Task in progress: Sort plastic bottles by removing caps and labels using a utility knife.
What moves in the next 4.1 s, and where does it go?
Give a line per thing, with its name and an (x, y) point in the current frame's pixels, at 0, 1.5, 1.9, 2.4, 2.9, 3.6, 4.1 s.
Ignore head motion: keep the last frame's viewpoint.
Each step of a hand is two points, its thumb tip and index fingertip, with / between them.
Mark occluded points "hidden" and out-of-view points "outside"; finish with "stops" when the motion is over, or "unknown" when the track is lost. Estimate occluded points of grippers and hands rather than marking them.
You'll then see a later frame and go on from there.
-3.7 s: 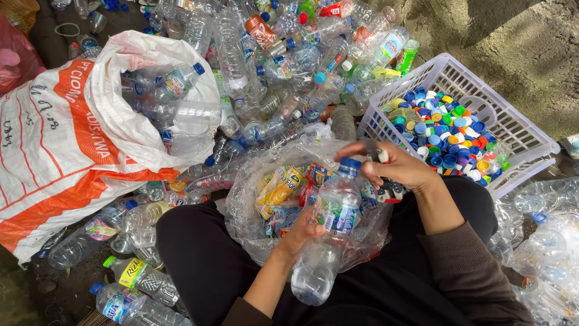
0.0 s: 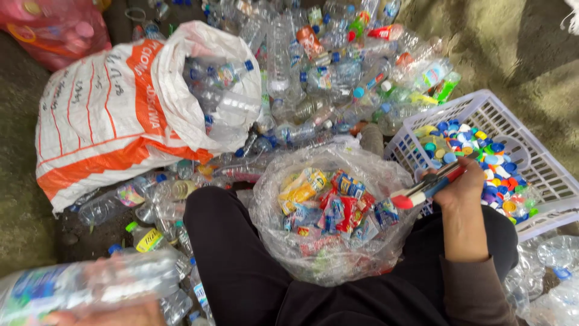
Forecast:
red and white utility knife: (429, 186) (353, 247) (348, 250) (349, 258) (351, 226) (358, 213) (366, 211)
large clear plastic bottle: (95, 285) (323, 211) (313, 206) (305, 204) (323, 212) (329, 213) (329, 210)
wide blue and white bottle label: (36, 292) (321, 197) (312, 194) (304, 191) (319, 199) (326, 199) (330, 192)
left hand: (65, 299)/(72, 259) (325, 193)/(312, 181) (315, 190)/(306, 179) (302, 186)/(298, 178) (309, 193)/(316, 188) (343, 211)/(321, 194) (334, 201)/(323, 190)
right hand: (460, 159)/(456, 158) (336, 211)/(345, 211) (330, 219)/(337, 218) (329, 231)/(335, 230) (331, 213)/(342, 203) (347, 206)/(354, 213) (357, 199)/(360, 201)

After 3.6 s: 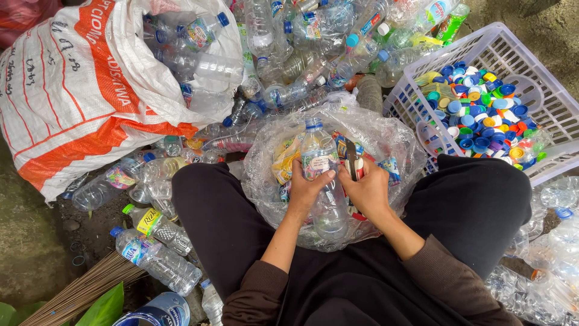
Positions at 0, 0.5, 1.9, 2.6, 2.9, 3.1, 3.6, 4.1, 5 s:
red and white utility knife: (355, 177) (363, 173) (376, 166) (371, 168) (354, 193) (351, 198) (366, 183) (370, 181) (361, 181)
large clear plastic bottle: (323, 179) (324, 175) (304, 179) (289, 160) (299, 163) (299, 163) (324, 143) (327, 154) (320, 197)
wide blue and white bottle label: (319, 164) (322, 157) (320, 152) (348, 159) hidden hidden hidden hidden hidden
left hand: (338, 175)/(314, 159) (327, 166)/(315, 155) (273, 161)/(315, 160) (278, 152)/(281, 148) (300, 158)/(291, 153) (299, 156)/(292, 154) (328, 178)/(326, 169) (327, 178)/(322, 172) (324, 172)/(318, 164)
right hand: (342, 170)/(351, 176) (353, 161)/(355, 163) (368, 152)/(372, 157) (370, 166)/(375, 164) (321, 192)/(333, 188) (320, 200)/(335, 195) (338, 174)/(349, 179) (343, 174)/(353, 173) (336, 191)/(341, 181)

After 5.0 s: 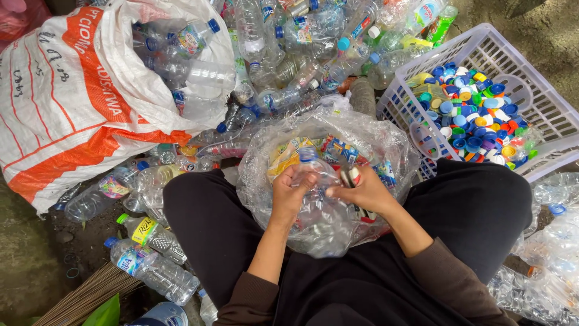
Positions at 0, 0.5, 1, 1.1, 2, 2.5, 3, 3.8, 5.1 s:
red and white utility knife: (356, 186) (354, 184) (356, 180) (358, 179) (433, 162) (432, 163) (421, 153) (351, 184) (335, 215)
large clear plastic bottle: (317, 201) (327, 216) (336, 217) (338, 220) (502, 81) stops
small clear plastic bottle: hidden hidden hidden hidden (280, 102) (280, 102) (285, 91) (314, 173) (296, 168)
narrow blue Aqua label: hidden hidden hidden hidden hidden hidden hidden (314, 167) (294, 165)
blue bottle cap: hidden hidden hidden hidden hidden hidden hidden (305, 137) (284, 138)
left hand: (319, 177)/(313, 170) (330, 186)/(323, 180) (331, 186)/(321, 174) (333, 189)/(325, 179) (255, 98)/(255, 96) (270, 114)/(271, 91) (283, 103)/(276, 76) (322, 173)/(304, 157) (290, 160)/(285, 154)
right hand: (331, 196)/(336, 186) (328, 192)/(332, 188) (332, 185)/(339, 186) (335, 186)/(343, 190) (462, 138)/(456, 138) (436, 132)/(412, 126) (431, 122)/(412, 118) (323, 185)/(336, 155) (318, 195)/(324, 191)

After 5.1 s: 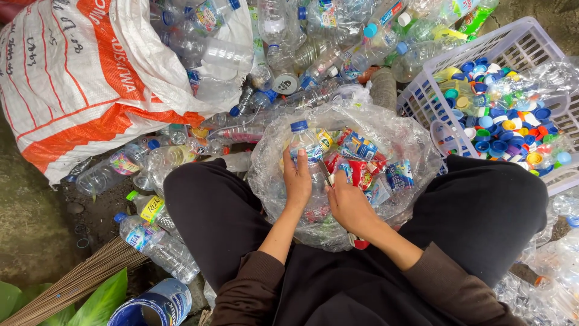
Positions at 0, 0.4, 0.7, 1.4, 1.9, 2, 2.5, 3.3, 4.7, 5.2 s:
red and white utility knife: (344, 210) (346, 212) (347, 200) (347, 212) (354, 218) (359, 216) (359, 176) (353, 186) (354, 185) (360, 170)
small clear plastic bottle: (308, 158) (309, 159) (313, 159) (308, 159) (305, 162) (302, 160) (327, 167) (323, 163) (315, 158) (326, 162)
narrow blue Aqua label: (307, 155) (309, 155) (312, 156) (308, 154) (304, 151) (300, 149) (327, 162) (322, 155) (315, 153) (326, 161)
blue bottle cap: (299, 126) (302, 127) (308, 125) (300, 125) (293, 123) (288, 121) (324, 131) (317, 124) (311, 123) (325, 127)
left hand: (303, 150)/(297, 143) (305, 150)/(300, 143) (313, 149)/(308, 141) (306, 150)/(303, 143) (297, 149)/(296, 144) (295, 147)/(296, 144) (325, 162)/(316, 145) (320, 153)/(310, 141) (312, 151)/(306, 140) (353, 183)/(319, 150)
right hand: (329, 188)/(335, 185) (331, 189)/(336, 187) (330, 179)/(336, 177) (330, 188)/(334, 185) (333, 195)/(337, 191) (337, 194)/(340, 189) (337, 167)/(346, 163) (343, 168)/(346, 164) (335, 175)/(347, 171) (345, 164)/(353, 168)

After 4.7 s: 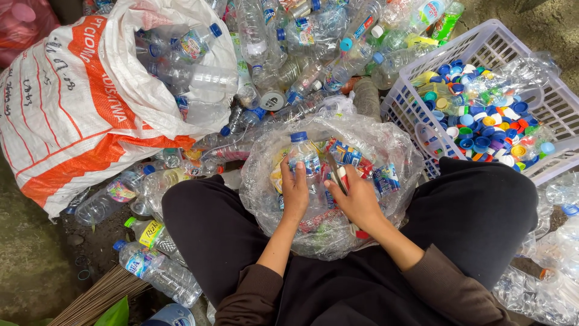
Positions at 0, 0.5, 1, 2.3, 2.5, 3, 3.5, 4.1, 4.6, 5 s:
red and white utility knife: (346, 192) (350, 177) (365, 171) (413, 149) (396, 165) (386, 162) (377, 175) (398, 179) (430, 168) (361, 174)
small clear plastic bottle: (307, 170) (318, 173) (321, 170) (312, 173) (287, 157) (326, 168) (332, 188) (338, 203) (327, 179) (324, 182)
narrow blue Aqua label: (306, 165) (317, 172) (321, 167) (355, 132) (343, 163) (361, 176) stops
blue bottle cap: (299, 137) (313, 139) (316, 134) (326, 151) (287, 128) (345, 151) (358, 175) (371, 173) hidden hidden
left hand: (302, 163)/(296, 153) (345, 191)/(310, 162) (333, 181)/(317, 158) (325, 189)/(307, 162) (304, 165)/(279, 149) (333, 188)/(314, 156) (335, 212)/(327, 175) (325, 203)/(331, 201) (325, 176)/(328, 167) (333, 179)/(327, 173)
right hand: (326, 184)/(338, 180) (335, 173)/(344, 176) (351, 161)/(356, 161) (400, 137)/(405, 136) (377, 154)/(385, 156) (362, 158)/(363, 148) (358, 176)/(359, 178) (379, 180)/(368, 168) (426, 145)/(429, 130) (333, 176)/(340, 165)

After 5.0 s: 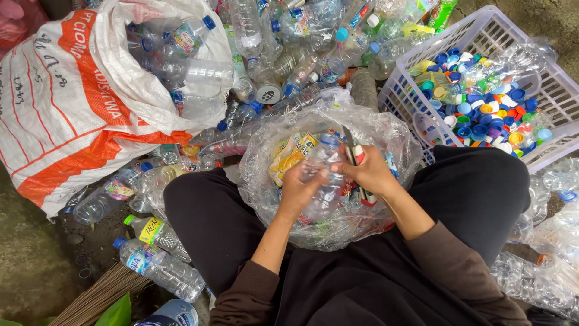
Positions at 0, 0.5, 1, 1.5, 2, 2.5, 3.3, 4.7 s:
red and white utility knife: (359, 168) (354, 178) (363, 171) (336, 181) (351, 176) (437, 161) (502, 149) (456, 141)
small clear plastic bottle: (322, 177) (325, 190) (329, 157) (314, 153) (320, 142) (495, 82) hidden hidden
left hand: (330, 173)/(325, 167) (327, 169)/(324, 169) (325, 173)/(325, 165) (301, 156)/(309, 171) (326, 165)/(317, 158) (265, 150)/(266, 143) (233, 123)/(232, 126) (149, 76)/(113, 92)
right hand: (331, 170)/(337, 158) (324, 174)/(332, 171) (334, 168)/(347, 171) (313, 186)/(323, 180) (324, 171)/(334, 168) (481, 123)/(484, 123) (521, 129)/(507, 123) (485, 107)/(471, 107)

